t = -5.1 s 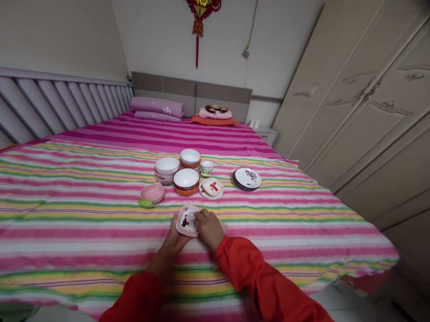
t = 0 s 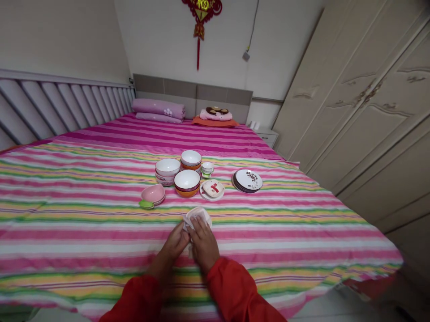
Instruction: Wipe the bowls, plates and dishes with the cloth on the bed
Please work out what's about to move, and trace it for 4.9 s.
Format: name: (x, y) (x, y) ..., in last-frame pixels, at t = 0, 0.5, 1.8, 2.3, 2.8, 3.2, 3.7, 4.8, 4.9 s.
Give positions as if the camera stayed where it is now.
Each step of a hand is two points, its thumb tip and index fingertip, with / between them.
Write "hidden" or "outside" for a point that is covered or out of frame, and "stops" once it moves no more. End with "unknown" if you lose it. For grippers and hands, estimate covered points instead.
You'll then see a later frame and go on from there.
pale pinkish-grey cloth: (192, 222) (197, 219) (204, 240) (189, 214) (214, 233) (202, 240) (198, 258) (194, 219) (196, 221)
left hand: (192, 216)/(197, 215) (188, 217)/(193, 210) (187, 214)/(197, 207) (187, 217)/(192, 210) (187, 215)/(194, 207) (183, 213)/(189, 205) (181, 214)/(197, 212) (186, 216)/(194, 212) (187, 217)/(195, 212)
right hand: (193, 236)/(184, 225) (200, 220)/(194, 210) (208, 228)/(208, 214) (187, 223)/(183, 214) (211, 208)/(206, 215) (200, 213)/(200, 210) (193, 241)/(188, 230) (191, 221)/(190, 223) (194, 225)/(194, 225)

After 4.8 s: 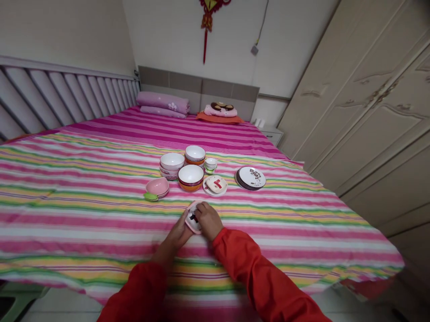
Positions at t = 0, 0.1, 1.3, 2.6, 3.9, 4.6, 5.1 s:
pale pinkish-grey cloth: (196, 213) (199, 215) (188, 216) (192, 237) (212, 239) (218, 252) (210, 256)
pink square cartoon dish: (196, 217) (195, 218) (199, 214) (197, 217) (206, 244) (210, 247) (202, 264)
left hand: (188, 209)/(197, 206) (190, 210)/(198, 206) (184, 207)/(199, 205) (187, 208)/(203, 209) (202, 228)/(206, 229) (205, 240)/(207, 241) (202, 242)/(206, 244)
right hand: (193, 215)/(193, 216) (197, 219)/(196, 218) (178, 231)/(183, 210) (196, 226)/(193, 227) (216, 232)/(209, 220) (219, 239)/(216, 235) (214, 247)/(208, 233)

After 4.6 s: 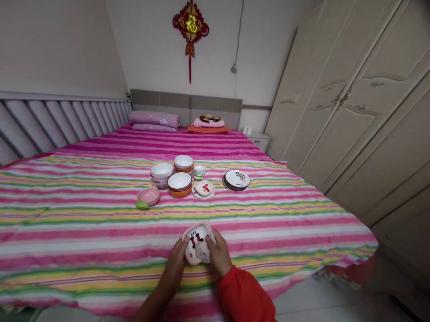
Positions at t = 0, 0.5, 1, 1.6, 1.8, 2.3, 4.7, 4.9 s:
pale pinkish-grey cloth: (205, 248) (196, 251) (197, 256) (192, 252) (190, 259) (194, 253) (210, 204) (215, 218)
pink square cartoon dish: (197, 244) (189, 258) (190, 253) (184, 255) (183, 250) (187, 259) (165, 214) (165, 214)
cream square dish with red figure: (204, 188) (204, 188) (204, 188) (204, 188) (204, 188) (204, 188) (204, 190) (205, 201)
right hand: (204, 236)/(202, 233) (199, 242)/(194, 231) (199, 242)/(196, 237) (194, 243)/(192, 235) (194, 245)/(192, 241) (193, 243)/(190, 240) (208, 190)/(207, 192) (210, 206)/(210, 209)

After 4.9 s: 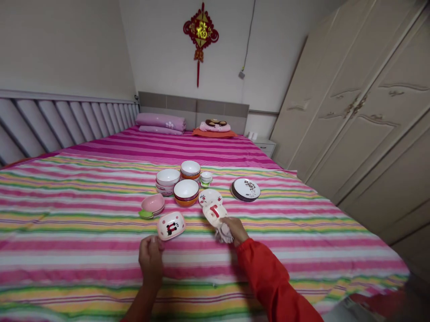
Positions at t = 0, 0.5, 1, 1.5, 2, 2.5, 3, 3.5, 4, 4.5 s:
pale pinkish-grey cloth: (224, 233) (223, 265) (208, 224) (212, 244) (209, 236) (193, 232) (218, 238) (216, 239) (217, 245) (222, 252)
cream square dish with red figure: (215, 213) (209, 236) (203, 237) (208, 239) (205, 239) (210, 235) (211, 244) (214, 253) (213, 264) (216, 263)
left hand: (158, 237)/(160, 238) (193, 225)/(211, 221) (194, 227)/(209, 222) (195, 228)/(210, 225) (196, 227)/(209, 223) (194, 228)/(206, 223) (203, 235)/(212, 227) (213, 259)/(216, 242) (211, 244)/(216, 244) (217, 249)/(217, 248)
right hand: (219, 218)/(219, 222) (218, 240)/(219, 249) (208, 230)/(207, 223) (211, 246)/(210, 250) (211, 244)/(207, 241) (200, 244)/(192, 227) (220, 233)/(216, 229) (221, 241)/(212, 234) (221, 248)/(215, 233) (226, 251)/(219, 237)

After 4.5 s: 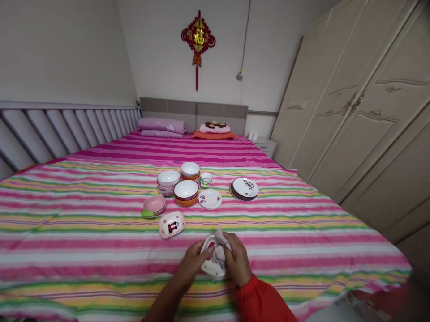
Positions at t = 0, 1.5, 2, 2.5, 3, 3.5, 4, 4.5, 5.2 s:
pale pinkish-grey cloth: (220, 248) (201, 272) (201, 267) (214, 263) (220, 263) (222, 260) (202, 269) (225, 242) (216, 260)
cream square dish with red figure: (213, 258) (188, 248) (191, 251) (203, 261) (205, 260) (206, 250) (203, 291) (209, 255) (203, 263)
left hand: (214, 245)/(215, 245) (205, 243)/(213, 233) (195, 240)/(201, 236) unknown
right hand: (224, 247)/(217, 234) (208, 267)/(199, 246) (208, 270)/(197, 248) (212, 230)/(199, 232) (215, 242)/(213, 236) (216, 245)/(217, 229) (208, 267)/(194, 262) (218, 239)/(218, 232) (213, 249)/(207, 239)

